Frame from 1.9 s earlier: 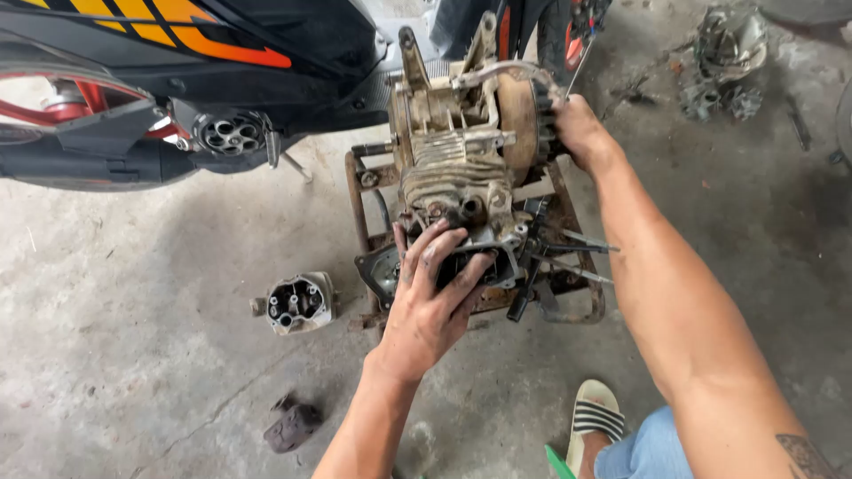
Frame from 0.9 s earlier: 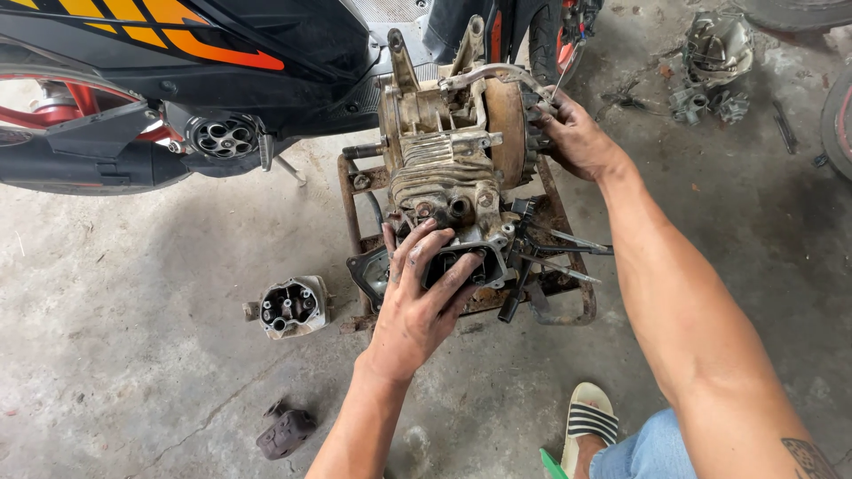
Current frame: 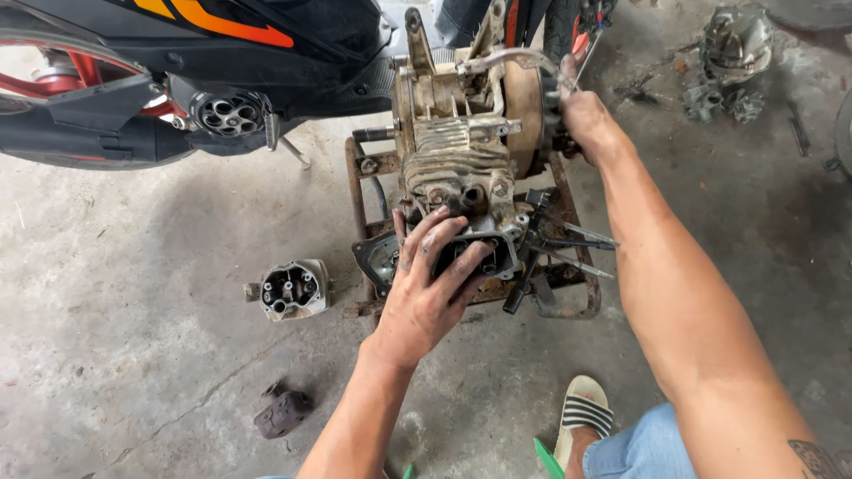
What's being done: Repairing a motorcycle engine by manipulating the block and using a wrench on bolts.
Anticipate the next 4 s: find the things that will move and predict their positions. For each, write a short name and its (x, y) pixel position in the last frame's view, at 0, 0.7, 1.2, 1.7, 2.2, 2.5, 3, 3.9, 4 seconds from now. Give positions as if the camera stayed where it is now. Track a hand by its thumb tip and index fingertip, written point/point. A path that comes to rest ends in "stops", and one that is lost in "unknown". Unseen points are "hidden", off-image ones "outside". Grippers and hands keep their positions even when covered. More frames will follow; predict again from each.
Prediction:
right hand: (568, 61)/(548, 81) (564, 100)/(547, 114) (572, 57)/(547, 107) (554, 86)/(542, 120) (559, 77)/(550, 120) (553, 83)/(538, 95) (565, 79)/(548, 75) (562, 96)/(556, 87) (557, 83)/(537, 112)

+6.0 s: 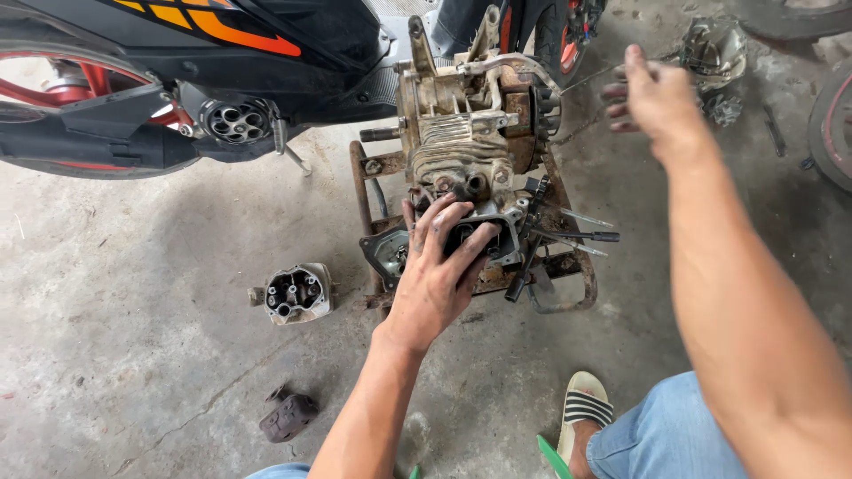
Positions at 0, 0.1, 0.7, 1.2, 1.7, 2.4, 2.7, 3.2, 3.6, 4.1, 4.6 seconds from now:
left hand: (486, 260)/(495, 228) (487, 262)/(496, 230) (481, 268)/(485, 237) (477, 271)/(488, 236) (477, 272)/(490, 236) (465, 282)/(489, 235) (463, 287)/(490, 238) (465, 285)/(492, 236) (474, 275)/(492, 239) stops
right hand: (632, 55)/(610, 81) (651, 62)/(640, 81) (578, 218)/(595, 202) (488, 271)/(502, 254) (489, 268)/(504, 257) (484, 267)/(505, 260) (482, 268)/(505, 261) (477, 272)/(505, 260) (489, 272)/(512, 263) (490, 272)/(509, 266) (486, 273)/(513, 272)

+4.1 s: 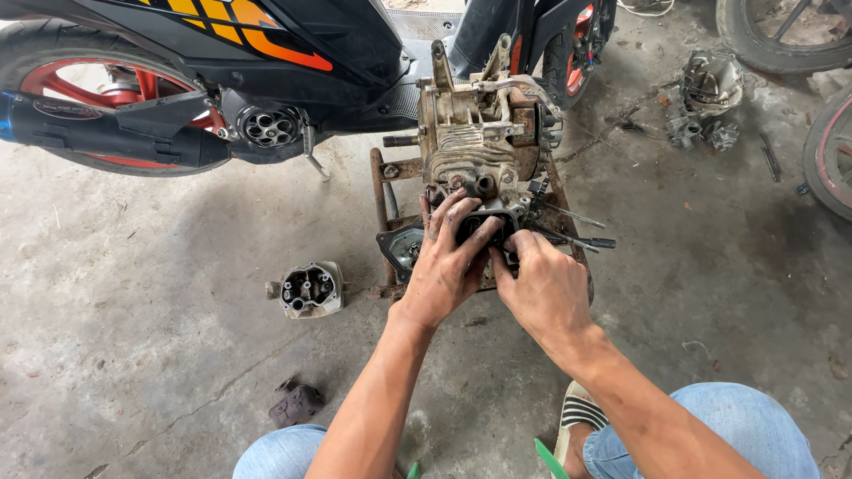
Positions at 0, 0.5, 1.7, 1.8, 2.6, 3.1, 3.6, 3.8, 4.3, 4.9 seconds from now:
right hand: (496, 256)/(513, 251) (492, 257)/(516, 257) (488, 254)/(507, 239) (486, 253)/(506, 239) (674, 89)/(664, 111) (575, 104)/(571, 90) (554, 109)/(545, 105) (554, 101)/(546, 136) (552, 113)/(542, 116) (556, 93)/(547, 130)

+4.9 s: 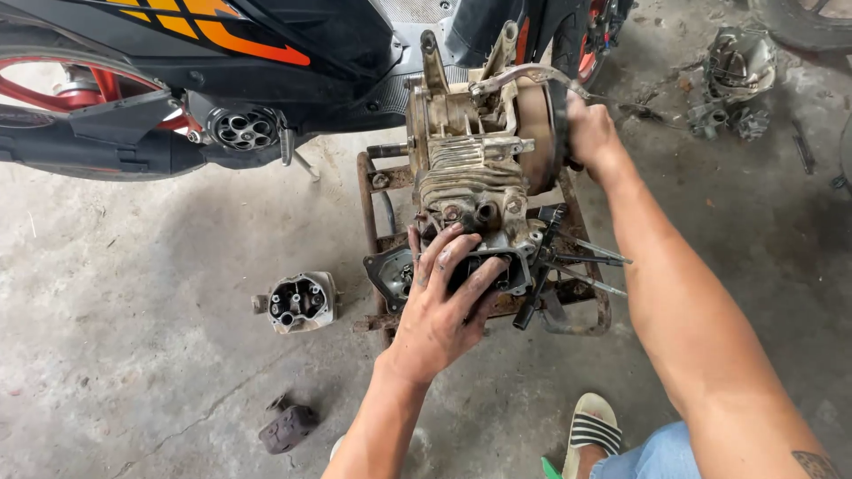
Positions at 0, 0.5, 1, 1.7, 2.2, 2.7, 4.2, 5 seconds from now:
right hand: (571, 89)/(561, 130) (569, 108)/(559, 103) (570, 106)/(551, 112) (566, 109)/(558, 128) (571, 116)/(562, 136) (571, 98)/(560, 126) (563, 99)/(546, 120) (565, 112)/(559, 146)

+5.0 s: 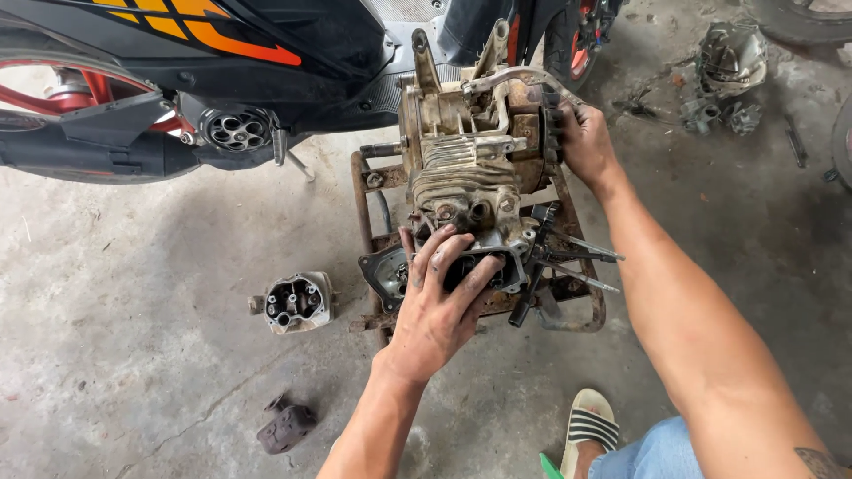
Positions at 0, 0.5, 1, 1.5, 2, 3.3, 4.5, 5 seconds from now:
right hand: (559, 102)/(554, 137) (556, 94)/(545, 114) (559, 94)/(541, 100) (560, 92)/(543, 121) (566, 86)/(559, 119) (561, 85)/(546, 108) (577, 99)/(568, 106) (633, 158)/(643, 176)

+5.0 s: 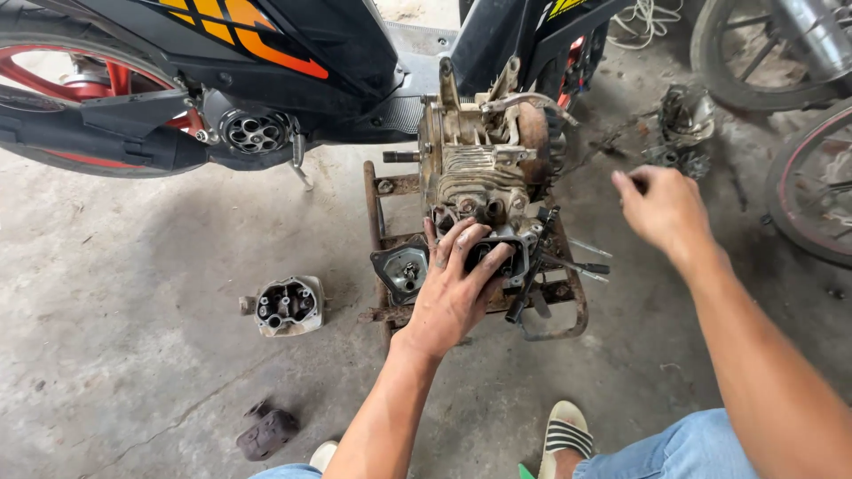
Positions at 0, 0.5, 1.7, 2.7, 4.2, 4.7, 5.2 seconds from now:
silver offset ring wrench: hidden hidden hidden hidden hidden (574, 289) (622, 311)
slim silver wrench: hidden hidden hidden hidden hidden (537, 282) (498, 308)
left hand: (505, 274)/(511, 245) (499, 281)/(510, 250) (489, 281)/(508, 250) (489, 280)/(508, 246) (456, 275)/(455, 265) (495, 302)/(495, 280) (493, 361)/(498, 320)
right hand: (612, 182)/(618, 198) (505, 289)/(518, 281) (497, 281)/(513, 271) (550, 307)/(548, 302) (498, 284)/(497, 296) (565, 295)/(555, 309) (603, 332)/(592, 325)

